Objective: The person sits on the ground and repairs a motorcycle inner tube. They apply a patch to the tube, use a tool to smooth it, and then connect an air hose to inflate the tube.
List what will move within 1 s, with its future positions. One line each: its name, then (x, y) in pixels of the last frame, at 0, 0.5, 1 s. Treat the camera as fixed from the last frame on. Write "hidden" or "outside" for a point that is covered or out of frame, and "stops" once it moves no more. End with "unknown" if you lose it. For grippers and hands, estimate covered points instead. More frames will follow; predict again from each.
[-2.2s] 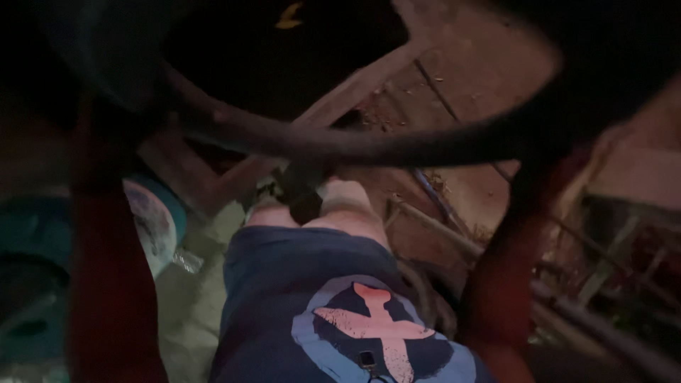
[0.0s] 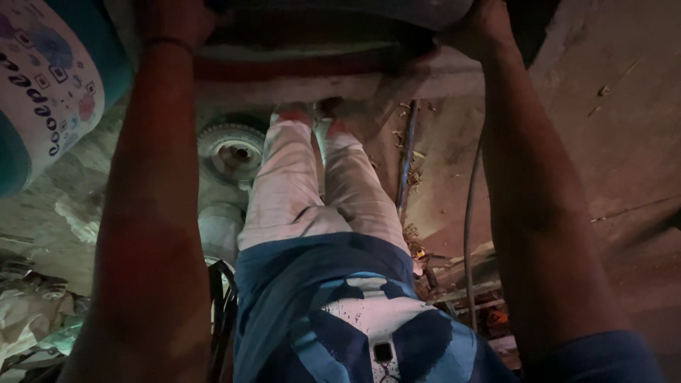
black rubber inner tube: hidden (338, 1) (334, 17)

